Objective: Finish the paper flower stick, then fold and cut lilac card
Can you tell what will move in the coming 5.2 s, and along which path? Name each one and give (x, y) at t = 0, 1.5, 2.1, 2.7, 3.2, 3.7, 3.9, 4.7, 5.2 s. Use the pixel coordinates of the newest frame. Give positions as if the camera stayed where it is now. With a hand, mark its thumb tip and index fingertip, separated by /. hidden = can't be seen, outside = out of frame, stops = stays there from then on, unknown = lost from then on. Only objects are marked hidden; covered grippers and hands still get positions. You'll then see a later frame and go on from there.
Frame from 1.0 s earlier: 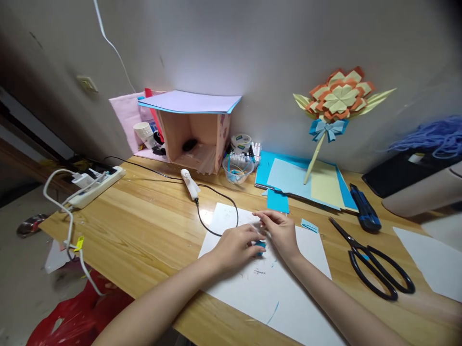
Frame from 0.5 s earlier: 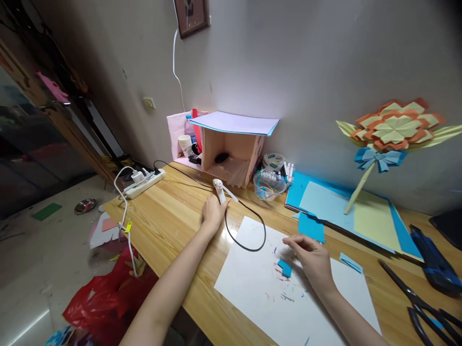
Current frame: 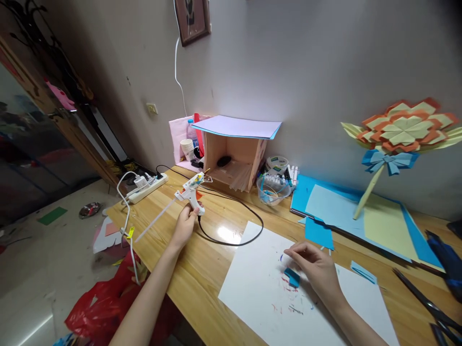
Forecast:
white hot glue gun: (192, 188) (176, 204) (198, 187) (203, 190) stops
small blue paper heart: (292, 278) (292, 278) (292, 278) (292, 278) (295, 273) (303, 257) (316, 244) (343, 209) (347, 194)
paper flower stick with blue bow: (396, 142) (396, 142) (396, 142) (396, 142) (396, 142) (396, 142) (396, 142) (396, 136) (407, 136)
left hand: (200, 207)/(201, 204) (169, 216)/(172, 222) (197, 198)/(197, 199) (202, 209)/(198, 199) (295, 283)/(290, 266) (305, 268)/(298, 250) (319, 251)/(308, 248) (355, 212)/(332, 217) (355, 202)/(329, 205)
right hand: (287, 249)/(291, 256) (245, 229)/(241, 232) (251, 228)/(249, 237) (280, 254)/(281, 250) (304, 280)/(302, 271) (309, 266)/(311, 258) (322, 254)/(320, 247) (367, 186)/(369, 189) (363, 211)/(348, 216)

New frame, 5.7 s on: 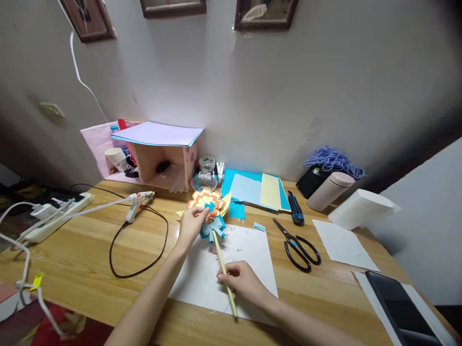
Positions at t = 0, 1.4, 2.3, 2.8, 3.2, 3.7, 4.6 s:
white hot glue gun: (138, 202) (138, 202) (201, 214) (212, 214) stops
paper flower stick with blue bow: (210, 215) (197, 227) (184, 218) (192, 224) stops
left hand: (211, 207)/(208, 215) (140, 220)/(129, 217) (202, 237)/(197, 235) (184, 215)/(187, 225) (175, 214)/(180, 224) stops
right hand: (216, 276)/(218, 280) (208, 215)/(205, 217) (195, 221)/(190, 229) (210, 225)/(208, 236) (208, 222)/(210, 234) (207, 221)/(214, 229) (209, 222)/(217, 232)

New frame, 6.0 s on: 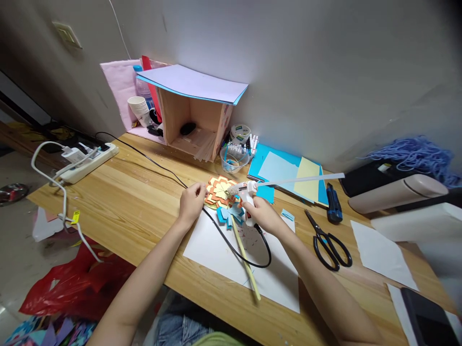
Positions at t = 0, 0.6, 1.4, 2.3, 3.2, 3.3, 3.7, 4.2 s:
white hot glue gun: (246, 192) (191, 167) (154, 163) (161, 160) stops
small blue paper heart: hidden (230, 196) (230, 196) (238, 192) (224, 197) (224, 198) (227, 187) (223, 189)
left hand: (205, 185)/(207, 195) (167, 199)/(173, 200) (149, 182)/(148, 179) (206, 180)/(209, 180) (228, 197)/(224, 208) (228, 197)/(228, 209) (209, 183)/(209, 187) (216, 193)/(218, 190)
right hand: (241, 201)/(248, 212) (178, 178)/(178, 187) (146, 179)/(144, 174) (238, 195)/(238, 191) (229, 193)/(227, 195) (229, 193)/(228, 195) (231, 185)/(233, 188) (227, 185)/(229, 188)

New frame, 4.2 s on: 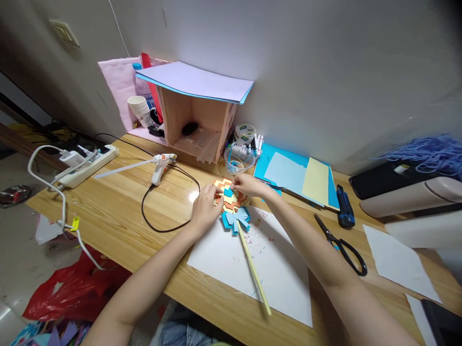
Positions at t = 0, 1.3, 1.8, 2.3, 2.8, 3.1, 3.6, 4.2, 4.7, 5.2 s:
left hand: (221, 198)/(223, 195) (226, 202)/(228, 200) (227, 203)/(227, 202) (226, 202)/(228, 201) (227, 202)/(229, 201) (217, 192)/(213, 192) (220, 195)/(211, 189) (218, 190)/(219, 190) (216, 184)/(216, 186) (200, 175)/(198, 177)
right hand: (233, 188)/(234, 192) (236, 202)/(230, 201) (236, 203)/(229, 203) (235, 202)/(227, 195) (236, 203)/(229, 200) (245, 198)/(237, 193) (254, 246)/(259, 254) (263, 245)/(264, 255) stops

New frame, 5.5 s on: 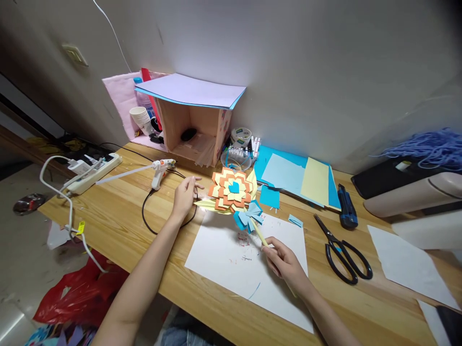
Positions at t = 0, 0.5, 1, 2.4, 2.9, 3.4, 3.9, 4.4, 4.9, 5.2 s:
small blue paper heart: (234, 187) (229, 191) (276, 171) (289, 168) (365, 104) (343, 92) (323, 81) (284, 75) (278, 75) (287, 68)
paper flower stick with blue bow: (238, 200) (234, 202) (276, 184) (287, 182) (347, 123) (334, 103) (314, 102) (284, 103) (282, 103) (288, 101)
left hand: (196, 178)/(202, 181) (208, 186)/(207, 190) (199, 181)/(197, 177) (296, 170)/(284, 163) (281, 176)/(279, 175) (276, 195)/(280, 204) (306, 147)/(306, 134) (311, 82)/(296, 45) (300, 77)/(292, 45) (310, 72)/(297, 27)
right hand: (264, 246)/(262, 252) (261, 249)/(260, 255) (279, 237)/(274, 236) (273, 238)/(265, 238) (316, 178)/(308, 177) (300, 143)/(296, 144) (298, 162)/(288, 161) (285, 185)/(270, 183) stops

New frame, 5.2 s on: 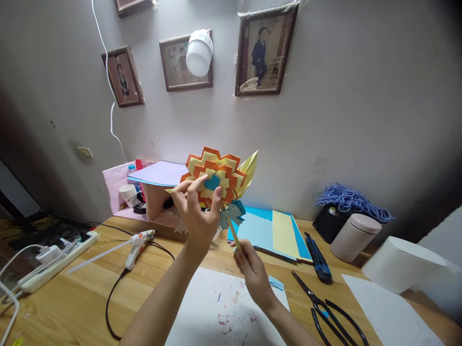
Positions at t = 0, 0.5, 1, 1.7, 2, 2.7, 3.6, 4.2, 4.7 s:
small blue paper heart: (212, 182) (220, 180) (212, 187) (212, 189) (214, 189) (215, 189) (236, 183) (247, 179) (256, 176)
paper flower stick with blue bow: (219, 194) (223, 192) (215, 200) (216, 201) (217, 201) (219, 201) (235, 196) (246, 191) (253, 187)
left hand: (217, 189)/(204, 177) (204, 188)/(160, 184) (213, 189)/(206, 185) (214, 190)/(204, 186) (214, 190)/(207, 187) (219, 193)/(209, 185) (213, 193)/(218, 193) (217, 197)/(230, 202) (225, 208)/(224, 204)
right hand: (238, 249)/(232, 249) (236, 247)/(231, 246) (229, 252)/(224, 251) (229, 253)/(224, 252) (229, 253)/(224, 251) (229, 252)/(225, 251) (239, 244)/(234, 244) (244, 239)/(240, 237) (250, 235)/(245, 234)

